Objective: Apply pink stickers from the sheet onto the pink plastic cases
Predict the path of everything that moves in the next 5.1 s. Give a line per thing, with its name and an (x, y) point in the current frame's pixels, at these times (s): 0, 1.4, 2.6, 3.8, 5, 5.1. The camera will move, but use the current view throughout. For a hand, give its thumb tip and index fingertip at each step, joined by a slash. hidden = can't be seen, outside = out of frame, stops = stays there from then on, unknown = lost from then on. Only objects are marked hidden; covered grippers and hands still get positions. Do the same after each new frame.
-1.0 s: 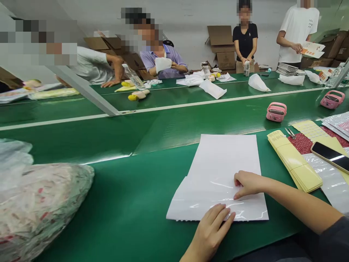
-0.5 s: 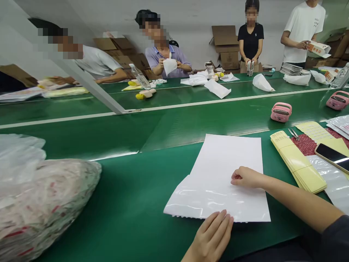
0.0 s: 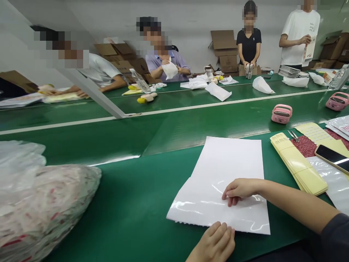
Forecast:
pink sticker sheet with white back: (226, 186) (228, 183) (228, 184) (229, 184) (233, 187) (233, 187)
left hand: (232, 235)/(236, 234) (252, 255)/(246, 229) (255, 254)/(246, 225) (235, 256)/(227, 224) (216, 244)/(215, 223) (218, 244)/(215, 223)
right hand: (227, 193)/(222, 200) (237, 187)/(244, 185) (237, 185)/(243, 185) (236, 184)/(242, 188) stops

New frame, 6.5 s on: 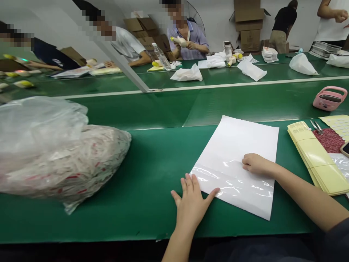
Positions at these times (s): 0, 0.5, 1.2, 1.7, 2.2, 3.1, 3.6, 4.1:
pink sticker sheet with white back: (242, 164) (238, 164) (238, 164) (238, 166) (235, 161) (249, 168) (246, 161) (245, 154)
left hand: (217, 187)/(193, 175) (241, 196)/(225, 176) (270, 221)/(252, 183) (209, 197)/(215, 186) (186, 186)/(202, 179) (235, 162)/(229, 147) (231, 142)/(225, 134) (230, 140)/(215, 124)
right hand: (243, 166)/(249, 171) (244, 165)/(248, 170) (243, 165)/(248, 171) (235, 201)/(230, 179) (298, 186)/(289, 191) (254, 174)/(253, 153) (246, 156)/(248, 150) (252, 155)/(249, 148)

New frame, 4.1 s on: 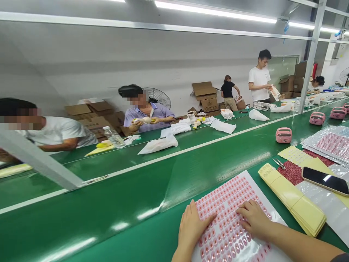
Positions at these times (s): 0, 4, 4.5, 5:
pink sticker sheet with white back: (234, 222) (251, 187) stops
smartphone in cream case: (325, 181) (320, 173) (317, 171) (315, 170)
right hand: (241, 222)/(235, 214) (331, 190)/(319, 169) unknown

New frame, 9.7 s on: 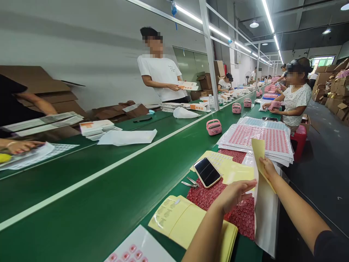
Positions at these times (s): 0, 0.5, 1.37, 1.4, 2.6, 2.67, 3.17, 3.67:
bunch of yellow backing strips: (262, 162) (263, 169) (242, 164) (242, 168) (252, 174) (255, 171) (305, 131) (274, 188)
glossy white backing sheet: (264, 204) (267, 208) (271, 215) (271, 214) (259, 200) (258, 196) (257, 194) (252, 194)
right hand: (258, 156)/(256, 157) (264, 157)/(260, 159) (239, 158)/(238, 157) (240, 162)/(239, 160) (250, 174)/(250, 171) (253, 171)/(253, 169) (301, 132)/(296, 130) (269, 173)/(263, 172)

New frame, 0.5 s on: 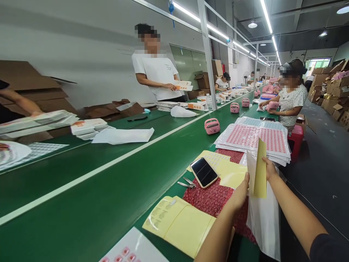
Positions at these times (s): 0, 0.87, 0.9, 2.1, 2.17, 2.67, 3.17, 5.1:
bunch of yellow backing strips: (260, 169) (240, 164) (239, 168) (249, 174) (252, 171) (302, 131) (271, 188) (269, 191)
glossy white backing sheet: (264, 208) (268, 214) (268, 214) (256, 200) (256, 196) (254, 194) (249, 194) hidden
right hand: (261, 157)/(258, 159) (236, 158)/(236, 157) (238, 162)/(237, 160) (247, 174)/(248, 171) (250, 171)/(251, 169) (298, 132)/(293, 130) (267, 173)/(261, 172) (271, 184)/(267, 180)

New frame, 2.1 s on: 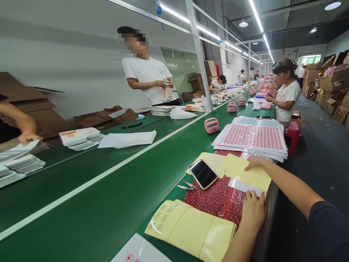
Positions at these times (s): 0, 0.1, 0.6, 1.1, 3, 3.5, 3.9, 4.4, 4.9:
bunch of yellow backing strips: (248, 172) (251, 169) (296, 128) (269, 185) (267, 187) (271, 198) (285, 219) outside outside
glossy white backing sheet: (256, 196) (255, 193) (254, 191) (249, 192) hidden hidden (188, 244) (188, 244) hidden
left hand: (263, 206)/(262, 193) (262, 206)/(263, 193) (243, 174)/(241, 177) (240, 171)/(238, 173) unknown
right hand: (247, 173)/(247, 169) (249, 170)/(249, 167) (293, 128)/(288, 127) (265, 170)/(259, 169) (270, 181)/(266, 177) (272, 192)/(266, 186) (286, 206)/(281, 199) outside outside

